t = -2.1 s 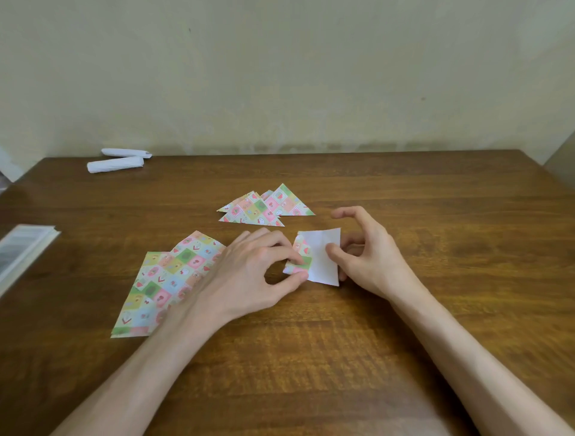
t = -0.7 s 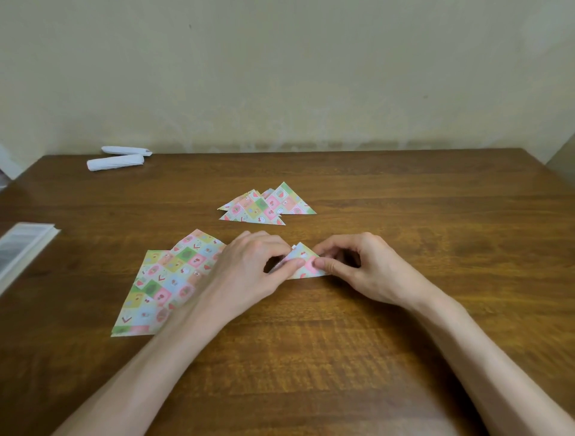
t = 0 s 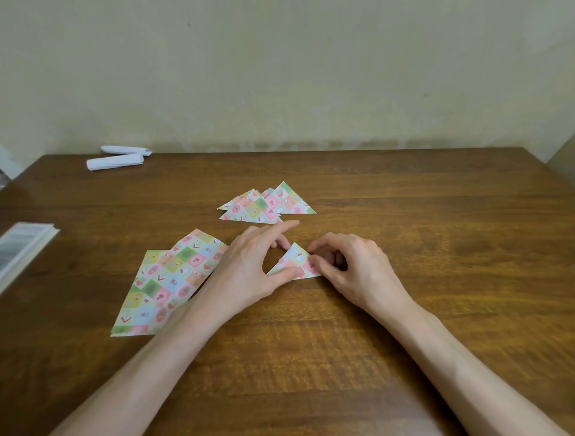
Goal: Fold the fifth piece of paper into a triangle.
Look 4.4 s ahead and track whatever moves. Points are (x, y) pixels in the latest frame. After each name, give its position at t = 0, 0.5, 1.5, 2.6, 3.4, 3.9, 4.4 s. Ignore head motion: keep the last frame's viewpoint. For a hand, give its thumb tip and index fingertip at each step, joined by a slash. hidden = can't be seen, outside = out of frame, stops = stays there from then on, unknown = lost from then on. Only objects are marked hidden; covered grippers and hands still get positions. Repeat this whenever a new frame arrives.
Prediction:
left hand: (300, 271)/(297, 222) (300, 273)/(299, 231) (294, 267)/(298, 255) (284, 286)/(300, 248) (279, 289)/(299, 246) (280, 291)/(298, 267) (285, 275)/(297, 271)
right hand: (313, 258)/(312, 252) (311, 258)/(305, 254) (305, 264)/(308, 259) (282, 279)/(309, 259) (276, 283)/(307, 260) (286, 277)/(310, 259) (293, 268)/(308, 250)

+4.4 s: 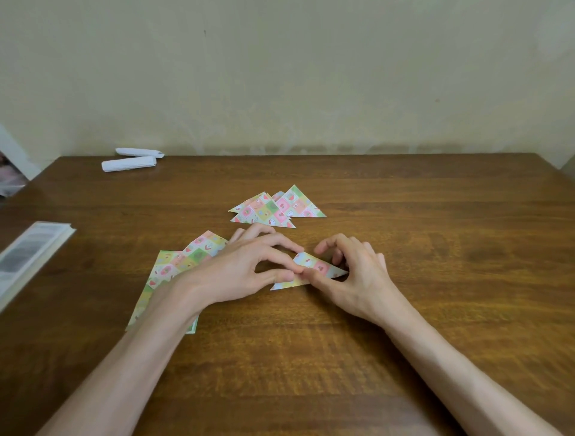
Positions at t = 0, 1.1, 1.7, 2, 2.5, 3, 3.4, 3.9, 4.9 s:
pastel patterned origami paper: (307, 270) (310, 270) (309, 271) (311, 271) (311, 268) (305, 257) (303, 242) (304, 244) (301, 213)
left hand: (296, 278)/(308, 274) (299, 283)/(317, 281) (300, 283)/(318, 282) (298, 285)/(314, 281) (304, 285)/(306, 277) (302, 283)/(300, 230) (296, 250)/(294, 253) (298, 252)/(293, 260) (256, 224)/(262, 217)
right hand: (304, 271)/(319, 253) (329, 276)/(324, 245) (349, 276)/(332, 232) (358, 276)/(332, 236) (317, 270)/(321, 262) (322, 259)/(321, 244) (315, 251)/(315, 240) (310, 259)/(322, 271) (327, 220)/(330, 224)

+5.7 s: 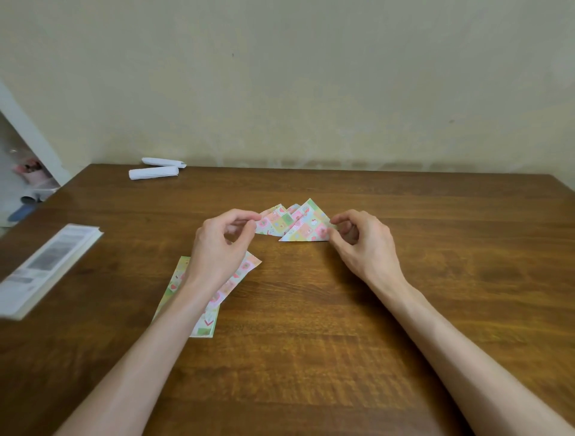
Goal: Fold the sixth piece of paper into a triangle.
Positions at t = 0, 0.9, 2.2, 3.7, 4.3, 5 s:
pastel patterned origami paper: (234, 273) (222, 272) (322, 248) (321, 277) stops
left hand: (251, 221)/(261, 218) (224, 207)/(233, 198) (290, 249)/(296, 246) (318, 275)/(323, 268) (325, 277)/(320, 256) (323, 274)/(313, 265)
right hand: (327, 228)/(331, 224) (224, 277)/(250, 250) (332, 259)/(332, 250) (345, 275)/(348, 280) (338, 275)/(343, 282) (337, 282)/(334, 277)

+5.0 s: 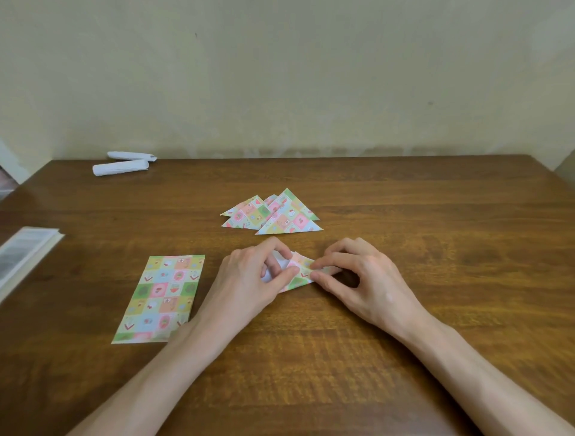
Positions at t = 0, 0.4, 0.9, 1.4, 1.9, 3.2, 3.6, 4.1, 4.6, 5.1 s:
left hand: (301, 267)/(290, 258) (298, 269)/(293, 258) (287, 273)/(295, 265) (287, 275)/(297, 264) (289, 273)/(299, 265) (295, 267)/(297, 260) (296, 266)/(297, 259) (295, 266)/(296, 259) (295, 266)/(297, 259) (293, 272)/(297, 260)
right hand: (315, 275)/(313, 269) (315, 274)/(311, 268) (317, 273)/(309, 266) (315, 271)/(307, 263) (315, 271)/(308, 266) (318, 253)/(322, 227) (300, 256)/(307, 231) (297, 272)/(301, 239) (296, 276)/(299, 243) (293, 280)/(297, 243)

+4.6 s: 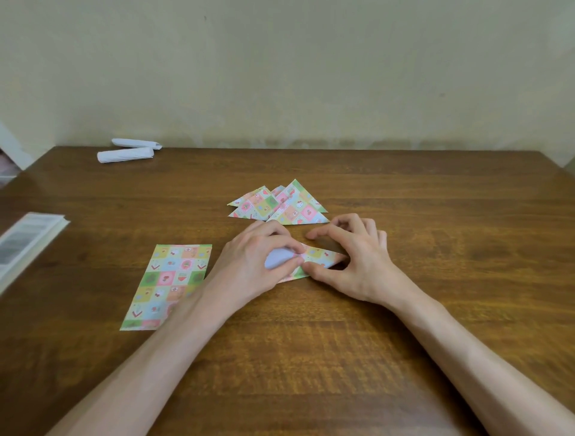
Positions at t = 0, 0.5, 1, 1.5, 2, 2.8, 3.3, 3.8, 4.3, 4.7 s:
left hand: (303, 257)/(305, 251) (302, 263)/(305, 251) (297, 277)/(305, 251) (287, 279)/(304, 251) (284, 281)/(303, 252) (284, 279)/(304, 250) (292, 277)/(310, 250) (292, 276)/(310, 249) (297, 271)/(310, 250) (303, 274)/(310, 251)
right hand: (304, 267)/(307, 234) (302, 271)/(305, 235) (302, 272)/(305, 235) (303, 272)/(305, 235) (286, 273)/(305, 236) (284, 279)/(304, 238) (289, 276)/(303, 237) (299, 274)/(304, 234) (305, 272)/(307, 235) (308, 271)/(307, 236)

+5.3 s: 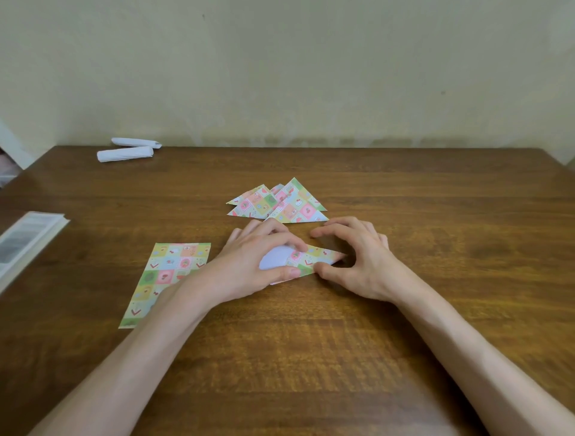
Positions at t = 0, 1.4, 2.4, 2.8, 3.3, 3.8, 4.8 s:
left hand: (302, 269)/(307, 250) (300, 269)/(309, 251) (283, 277)/(300, 256) (307, 288)/(312, 253) (302, 302)/(306, 269) (303, 303)/(308, 268) (287, 274)/(305, 261)
right hand: (316, 267)/(310, 232) (357, 265)/(326, 221) (349, 263)/(323, 226) (321, 257)/(314, 254) (316, 266)/(318, 259) (314, 282)/(316, 261) (299, 285)/(303, 258)

